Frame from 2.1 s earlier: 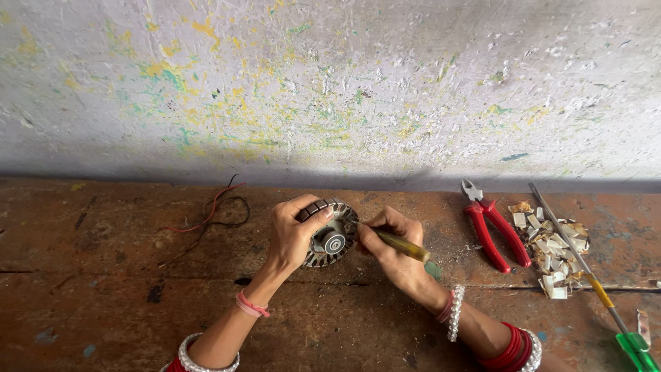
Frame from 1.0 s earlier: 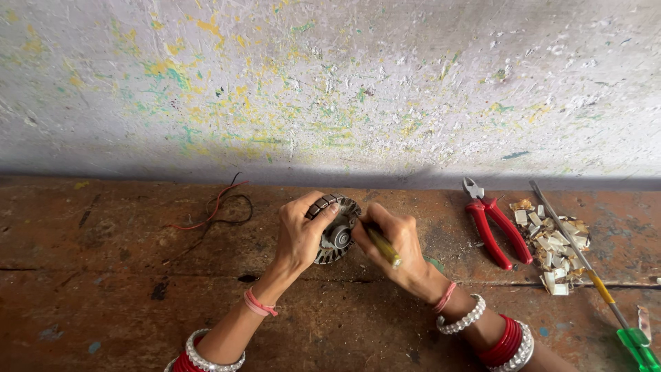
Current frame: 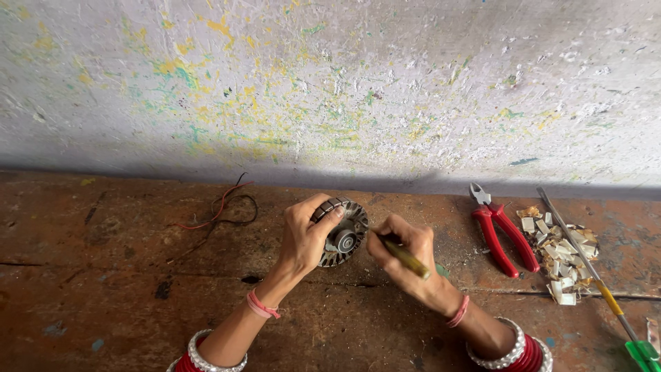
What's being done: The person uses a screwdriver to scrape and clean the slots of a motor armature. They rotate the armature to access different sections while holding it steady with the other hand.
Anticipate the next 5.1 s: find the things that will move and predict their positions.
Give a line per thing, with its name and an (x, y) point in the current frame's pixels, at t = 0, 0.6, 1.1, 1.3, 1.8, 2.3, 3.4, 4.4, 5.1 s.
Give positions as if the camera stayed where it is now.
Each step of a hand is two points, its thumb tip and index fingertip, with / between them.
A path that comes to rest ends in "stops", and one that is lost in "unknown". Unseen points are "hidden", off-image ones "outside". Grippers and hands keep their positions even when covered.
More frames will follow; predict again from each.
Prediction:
small screwdriver with yellow handle: (400, 252) (405, 243) (405, 242) (412, 239) (414, 254) (411, 259) (392, 218) (407, 211) (388, 214)
left hand: (337, 206)/(337, 215) (339, 208)/(338, 216) (339, 209)/(340, 216) (341, 210)/(339, 216) (334, 226)/(335, 201) (338, 219)/(337, 213) (341, 215)/(337, 209) stops
right hand: (387, 251)/(384, 243) (381, 231)/(386, 241) (380, 226)/(381, 236) (383, 229)/(384, 236) (387, 235)/(391, 245) (385, 233)/(388, 240) (378, 218)/(374, 212) (387, 207)/(383, 213) (370, 217)/(376, 220)

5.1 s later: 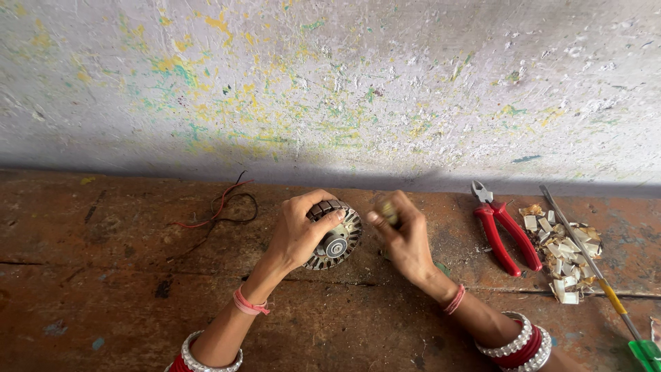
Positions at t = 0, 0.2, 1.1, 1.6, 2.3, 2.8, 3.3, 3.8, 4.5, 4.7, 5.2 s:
small screwdriver with yellow handle: (388, 212) (406, 205) (384, 213) (383, 209) (431, 203) (421, 237) (403, 246) (403, 249) (394, 244) (407, 247) (399, 247)
left hand: (341, 213)/(338, 211) (341, 212)/(338, 212) (338, 210)/(340, 211) (342, 226)/(345, 224) (340, 218)/(341, 215) (337, 215)/(342, 208) (338, 213)/(342, 215) (337, 214)/(339, 216) (338, 212)/(340, 214) (338, 221)/(338, 210) (342, 213)/(341, 214)
right hand: (370, 215)/(376, 218) (383, 206)/(388, 210) (367, 218)/(367, 215) (367, 215)/(372, 215) (420, 191)/(401, 194) (407, 220)/(404, 229) (381, 229)/(382, 236) (380, 231)/(380, 238) (374, 229)/(374, 235) (390, 227)/(387, 238) (382, 237)/(378, 234)

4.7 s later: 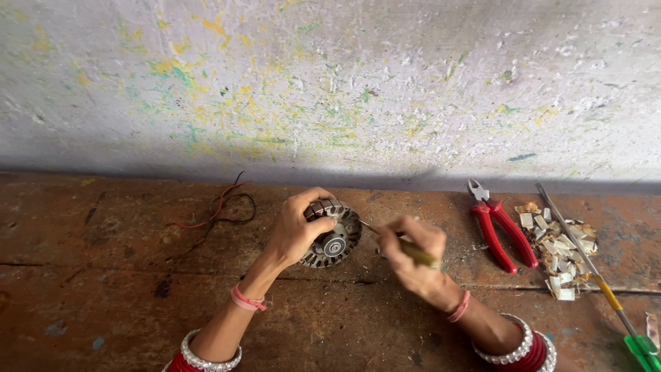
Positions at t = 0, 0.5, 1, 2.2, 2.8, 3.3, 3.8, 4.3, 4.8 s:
small screwdriver with yellow handle: (405, 246) (397, 246) (414, 230) (395, 241) (396, 243) (409, 241) (409, 241) (407, 239) (401, 243)
left hand: (336, 221)/(336, 210) (340, 213)/(339, 213) (335, 230)/(338, 219) (331, 221)/(339, 220) (333, 224)/(341, 220) (333, 221)/(333, 226) stops
right hand: (387, 226)/(384, 237) (380, 236)/(376, 234) (386, 228)/(387, 229) (374, 227)/(374, 236) (377, 230)/(377, 243) stops

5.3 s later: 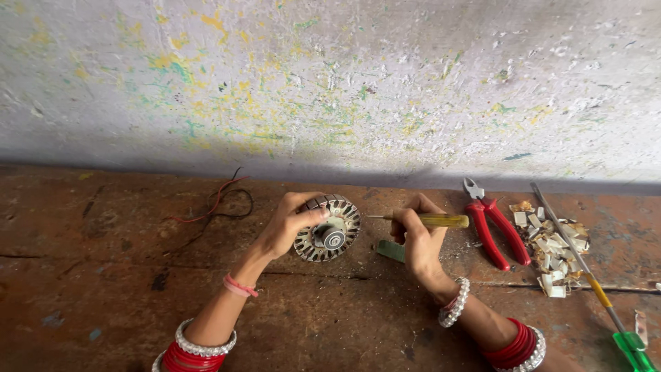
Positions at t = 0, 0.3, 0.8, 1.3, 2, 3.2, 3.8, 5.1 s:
round slotted metal motor armature with shaft: (327, 228) (315, 233) (308, 233) (308, 232) (331, 220) (328, 220) (334, 214) (320, 223)
small screwdriver with yellow handle: (421, 219) (413, 222) (394, 233) (392, 233) (406, 218) (405, 237) (399, 239) (388, 240)
left hand: (325, 216)/(324, 221) (314, 190)/(297, 212) (307, 195)/(307, 205) (305, 201)/(309, 197) (338, 214)/(327, 211) (328, 209)/(327, 189) (341, 213)/(340, 187) (329, 209)/(327, 200)
right hand: (402, 209)/(400, 220) (392, 216)/(391, 225) (369, 224)/(368, 231) (364, 226)/(366, 231) (382, 207)/(380, 213) (381, 221)/(383, 228) (376, 222)/(380, 222) (367, 223)/(370, 225)

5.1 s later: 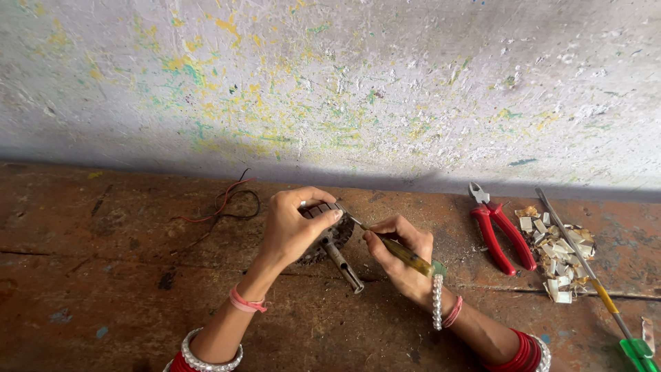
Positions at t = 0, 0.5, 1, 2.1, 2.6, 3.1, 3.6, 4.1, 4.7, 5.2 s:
round slotted metal motor armature with shaft: (324, 229) (337, 225) (331, 219) (335, 220) (332, 217) (333, 217) (331, 216) (332, 218) (326, 218) (330, 230)
left hand: (333, 215)/(331, 206) (345, 226)/(339, 211) (340, 217)/(337, 194) (338, 229)/(334, 200) (337, 221)/(339, 195) (334, 223)/(339, 200) (334, 223)/(339, 200) (335, 226)/(334, 199) (328, 219)/(332, 207) (329, 225)/(333, 209)

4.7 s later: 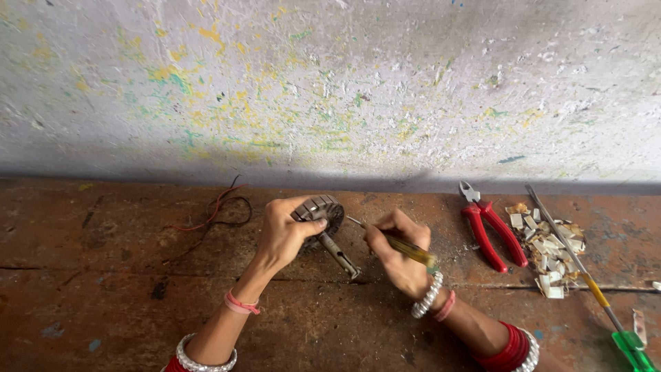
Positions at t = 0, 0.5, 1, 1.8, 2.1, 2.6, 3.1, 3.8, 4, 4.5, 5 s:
round slotted metal motor armature with shaft: (317, 221) (322, 233) (330, 235) (322, 233) (321, 225) (324, 227) (320, 232) (322, 229) stops
small screwdriver with yellow handle: (396, 244) (395, 244) (414, 227) (410, 240) (404, 237) (392, 238) (399, 231) (386, 246) (388, 246) (388, 252) (377, 267)
left hand: (320, 223)/(324, 211) (320, 228)/(325, 212) (331, 235)/(335, 213) (320, 228)/(323, 210) (316, 215)/(306, 196) (334, 256)/(327, 195) (333, 240)/(318, 195) (337, 232)/(318, 200) (335, 232)/(317, 196) (337, 230)/(316, 194) (329, 225)/(311, 195)
right hand: (372, 225)/(375, 229) (374, 227)/(379, 234) (389, 218)/(391, 229) (384, 222)/(386, 231) (379, 224)/(381, 233) (366, 232)/(369, 237) (376, 228)/(378, 237) (364, 238)/(366, 245) (365, 235)/(368, 242) (362, 244)/(368, 252) (359, 249)/(364, 266)

